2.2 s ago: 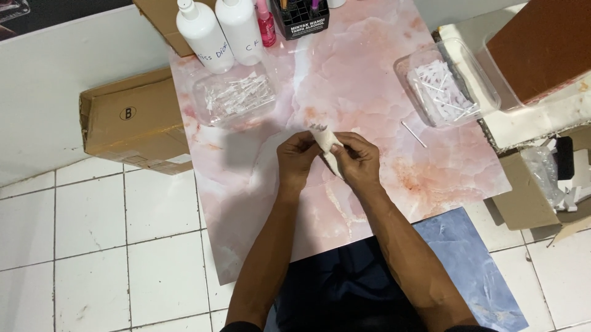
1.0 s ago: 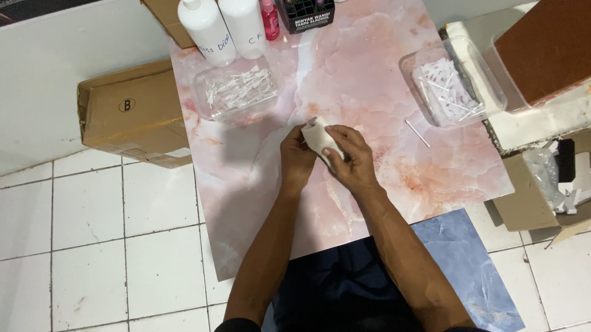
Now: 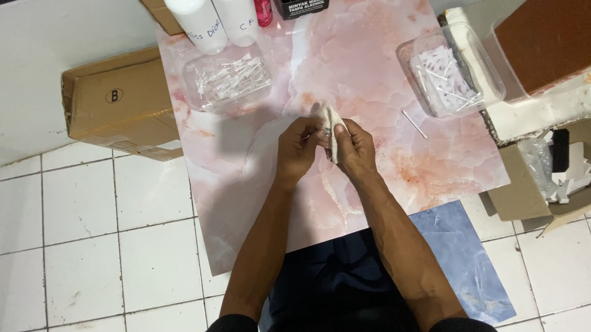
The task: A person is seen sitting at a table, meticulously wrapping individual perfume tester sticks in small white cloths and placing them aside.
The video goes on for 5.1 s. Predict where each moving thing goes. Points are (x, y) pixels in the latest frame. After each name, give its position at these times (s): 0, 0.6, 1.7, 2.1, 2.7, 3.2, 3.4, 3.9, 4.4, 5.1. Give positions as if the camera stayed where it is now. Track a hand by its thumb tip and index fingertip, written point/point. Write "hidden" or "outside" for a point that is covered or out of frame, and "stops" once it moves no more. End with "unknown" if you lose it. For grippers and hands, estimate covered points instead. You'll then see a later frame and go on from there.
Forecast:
small white cloth: (332, 129) (327, 131) (333, 145) (334, 131) (323, 128) (327, 135) (330, 142) (326, 134) (336, 124) (325, 152)
bunch of small clear tester vials: (323, 135) (320, 140) (320, 131) (320, 128) (314, 124) (320, 129) (323, 128) (322, 132) (319, 123) (324, 127)
left hand: (321, 129)/(323, 126) (321, 130)/(318, 121) (325, 142)/(328, 131) (325, 133)/(318, 118) (322, 130)/(316, 118) (316, 130)/(317, 120) (319, 131)/(322, 122) (320, 131)/(320, 141) (305, 120)/(314, 136) (312, 119)/(313, 145)
right hand: (336, 127)/(326, 124) (325, 138)/(326, 121) (333, 132)/(333, 127) (331, 127)/(346, 123) (325, 134)/(330, 122) (329, 134)/(327, 122) (339, 131)/(328, 123) (321, 143)/(321, 127) (338, 128)/(339, 114) (328, 131)/(331, 129)

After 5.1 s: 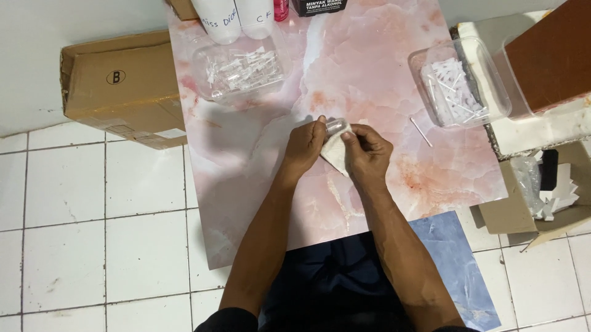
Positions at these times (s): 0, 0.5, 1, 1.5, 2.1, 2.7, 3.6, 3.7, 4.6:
small white cloth: (335, 151) (337, 142) (342, 133) (333, 140) (353, 128) (356, 128) (338, 143) (336, 142) (348, 132)
left hand: (324, 117)/(321, 144) (327, 123)/(330, 119) (334, 128)/(334, 122) (334, 130)/(331, 122) (327, 122)/(335, 110) (331, 123)/(337, 113) (336, 130)/(335, 125) (333, 127)/(333, 120) (329, 122)/(327, 114)
right hand: (339, 131)/(343, 129) (340, 135)/(342, 123) (340, 134)/(350, 114) (331, 142)/(339, 127) (366, 118)/(362, 110) (376, 123)/(370, 118) (347, 129)/(336, 122) (344, 131)/(337, 121) (357, 124)/(352, 118)

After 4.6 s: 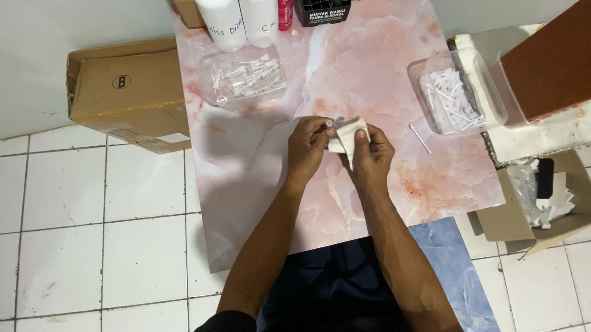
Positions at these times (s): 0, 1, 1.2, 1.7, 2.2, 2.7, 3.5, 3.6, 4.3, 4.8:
small white cloth: (349, 137) (351, 137) (347, 143) (376, 120) stops
bunch of small clear tester vials: (328, 125) (331, 135) (333, 138) (328, 129) (322, 129) (262, 80) (256, 91) (255, 91) hidden hidden
left hand: (331, 128)/(329, 120) (340, 139)/(338, 128) (339, 143)/(342, 126) (334, 137)/(330, 121) (318, 127)/(319, 117) (248, 88)/(243, 75) (259, 90)/(250, 84) (258, 92)/(248, 87) (325, 113)/(328, 114) (420, 103)/(421, 108)
right hand: (358, 129)/(353, 124) (341, 135)/(350, 126) (344, 135)/(343, 134) (340, 136)/(343, 126) (323, 139)/(326, 128) (270, 79)/(264, 74) (266, 88)/(252, 88) (268, 86)/(254, 86) (320, 112)/(318, 100) (421, 113)/(420, 101)

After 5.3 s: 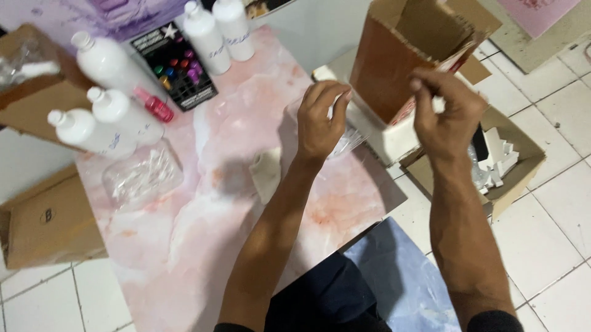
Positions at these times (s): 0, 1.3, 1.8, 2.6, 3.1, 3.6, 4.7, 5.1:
small white cloth: (266, 173) (266, 173) (266, 173) (262, 171) (260, 170) (259, 169) (236, 196) (238, 189)
bunch of small clear tester vials: hidden hidden hidden (282, 126) (220, 190) (221, 193) hidden hidden
left hand: (345, 92)/(349, 89) (393, 34)/(401, 28) outside (291, 127)/(286, 107) (227, 187)/(223, 181) (222, 197)/(227, 186) (210, 192)/(221, 199) (199, 188)/(215, 189)
right hand: (419, 79)/(411, 79) (426, 58)/(426, 55) (401, 37)/(407, 37) (282, 116)/(281, 118) (246, 196)/(262, 178) (256, 191)/(255, 182) (221, 212)/(227, 186) (247, 176)/(243, 175)

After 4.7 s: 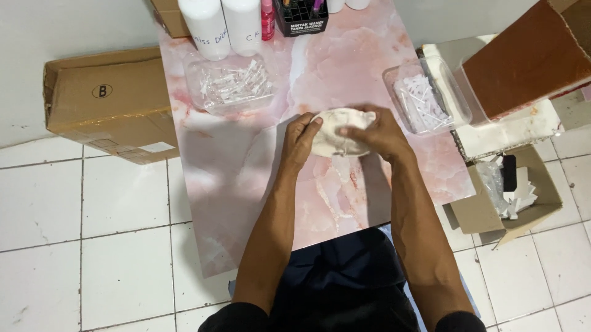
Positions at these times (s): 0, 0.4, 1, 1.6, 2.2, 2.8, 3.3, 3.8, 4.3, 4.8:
small white cloth: (342, 131) (343, 126) (365, 100) (323, 117) (328, 121) (341, 122) (331, 127) stops
left hand: (320, 118)/(324, 129) (311, 110)/(322, 117) (318, 125)/(326, 109) (326, 126)/(321, 115) (323, 126)/(322, 115) (318, 122)/(317, 117) (327, 129)/(321, 113) (325, 124)/(327, 113) (326, 132)/(329, 121) (314, 133)/(319, 122)
right hand: (335, 138)/(342, 117) (367, 113)/(358, 113) (393, 98)/(379, 83) (324, 124)/(324, 118) (330, 125)/(330, 117) (355, 118)/(353, 117) (331, 130)/(331, 126) (327, 133)/(330, 131) (329, 130)/(333, 119) (344, 124)/(330, 122)

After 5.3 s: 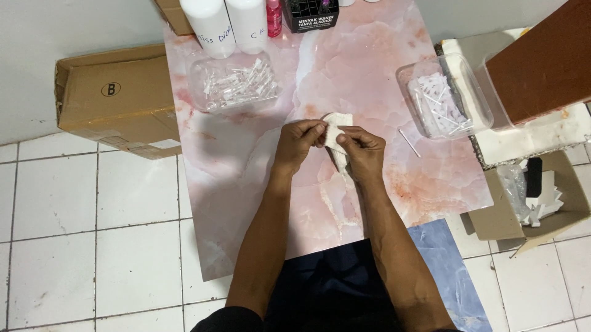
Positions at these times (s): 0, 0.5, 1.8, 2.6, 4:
left hand: (323, 125)/(329, 125) (328, 126)/(328, 125) (327, 128)/(332, 118) (324, 131)/(331, 125) (335, 133)/(333, 128)
right hand: (334, 135)/(339, 129) (323, 141)/(327, 129) (342, 131)/(342, 122) (336, 134)/(339, 131) (343, 130)/(343, 128)

